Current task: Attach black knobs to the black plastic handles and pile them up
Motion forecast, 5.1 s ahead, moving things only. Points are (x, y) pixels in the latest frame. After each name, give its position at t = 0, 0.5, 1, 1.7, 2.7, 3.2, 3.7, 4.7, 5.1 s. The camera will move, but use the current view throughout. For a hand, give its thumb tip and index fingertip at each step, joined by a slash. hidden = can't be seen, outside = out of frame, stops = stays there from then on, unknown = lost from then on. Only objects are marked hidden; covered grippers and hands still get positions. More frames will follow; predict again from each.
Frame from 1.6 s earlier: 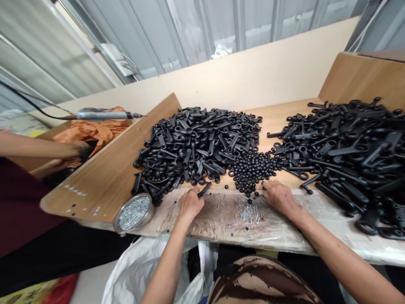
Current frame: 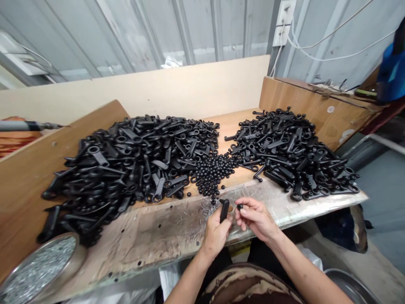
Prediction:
black plastic handle: (224, 211) (218, 226) (225, 221) (225, 217) (317, 190) (315, 191) (313, 191) hidden hidden
small black knob: (240, 207) (246, 219) (242, 219) (231, 220) hidden hidden hidden hidden hidden
left hand: (234, 214)/(233, 218) (217, 219)/(227, 220) (236, 227)/(234, 215) (222, 222)/(224, 205) unknown
right hand: (240, 210)/(235, 202) (249, 222)/(244, 215) (245, 221)/(240, 216) (233, 219)/(229, 217) (321, 184)/(317, 178) (328, 185)/(320, 182) (318, 181)/(312, 178) (275, 194)/(272, 191) (230, 194)/(231, 195)

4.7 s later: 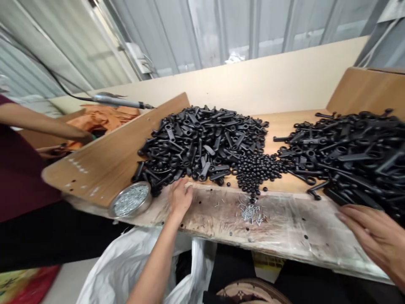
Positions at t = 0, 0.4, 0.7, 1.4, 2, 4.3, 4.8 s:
black plastic handle: hidden (207, 169) (205, 177) (269, 233) (262, 221) outside outside
small black knob: hidden hidden (266, 189) (293, 229) (284, 231) outside hidden
left hand: (190, 186)/(189, 181) (208, 175)/(207, 168) (207, 186)/(207, 183) (277, 243)/(280, 230) (275, 230)/(272, 215) (231, 195)/(233, 181) (226, 189)/(225, 177)
right hand: (351, 224)/(343, 218) (276, 201)/(276, 203) (268, 192)/(270, 191) (297, 233)/(289, 222) (284, 236)/(278, 224) outside outside

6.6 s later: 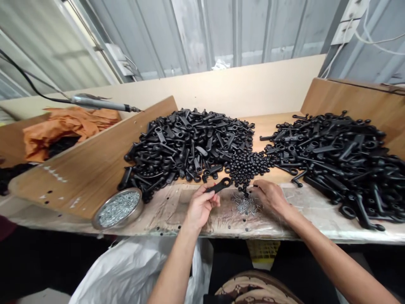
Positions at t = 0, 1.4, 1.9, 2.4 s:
black plastic handle: (218, 187) hidden hidden (264, 225)

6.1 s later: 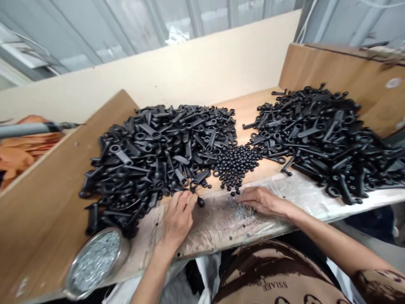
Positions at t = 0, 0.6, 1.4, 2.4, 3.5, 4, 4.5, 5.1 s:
black plastic handle: (197, 197) (230, 194) (267, 200) (262, 186) (261, 190) hidden hidden hidden
small black knob: hidden (277, 202) (281, 197) (265, 206) hidden hidden hidden hidden
black plastic handle: hidden hidden hidden hidden hidden hidden (194, 187) (231, 218)
left hand: (192, 205)/(200, 196) (224, 196)/(221, 188) (263, 199)/(266, 201) (255, 178)/(251, 172) (273, 187)/(267, 173) (217, 180)/(210, 174) (190, 181)/(188, 176) (228, 207)/(234, 199)
right hand: (247, 206)/(242, 210) (280, 205)/(271, 199) (284, 199)/(277, 193) (264, 211)/(260, 206) (273, 212)/(271, 210) unknown

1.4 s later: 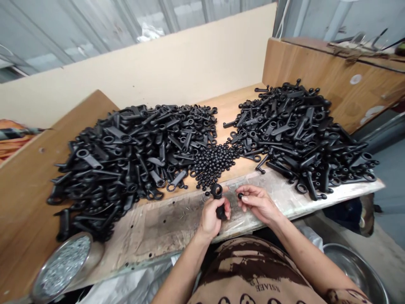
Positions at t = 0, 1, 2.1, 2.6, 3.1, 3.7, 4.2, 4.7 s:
black plastic handle: (218, 201) (211, 190) (221, 188) hidden hidden hidden hidden hidden
small black knob: (240, 196) (227, 205) hidden hidden hidden hidden hidden hidden
black plastic handle: hidden hidden hidden hidden (161, 190) (194, 219) (218, 197) (230, 193)
small black knob: hidden hidden hidden hidden hidden hidden (228, 194) (236, 191)
left hand: (225, 199)/(229, 200) (213, 180)/(213, 172) (228, 188)/(225, 174) (186, 181)/(181, 175) (155, 185)/(155, 179) (191, 208)/(199, 200) (223, 200)/(224, 189) (232, 198)/(233, 182)
right hand: (242, 199)/(238, 192) (225, 211)/(223, 205) (234, 211)/(233, 209) unknown

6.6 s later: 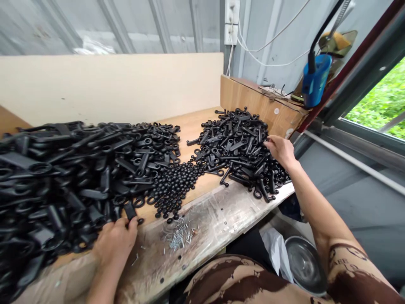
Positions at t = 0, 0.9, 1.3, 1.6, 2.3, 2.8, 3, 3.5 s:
black plastic handle: (118, 216) (94, 247) (145, 223) (158, 216) (165, 236) (181, 216) (193, 215) (198, 224)
small black knob: hidden hidden (188, 216) (195, 214) (198, 216) (200, 207) (208, 205) (220, 210)
left hand: (137, 216)/(129, 221) (119, 248)/(125, 236) (164, 214)/(165, 209) (175, 205)/(170, 203) (191, 216)/(190, 216) (192, 208)/(189, 205) (196, 213)/(200, 204) (210, 227)/(210, 223)
right hand: (265, 144)/(266, 141) (193, 190)/(196, 191) (185, 217)/(183, 215) (194, 219)/(191, 216) (198, 216)/(196, 213) (198, 210)/(196, 208) (208, 207)/(204, 203) (218, 216)/(215, 212)

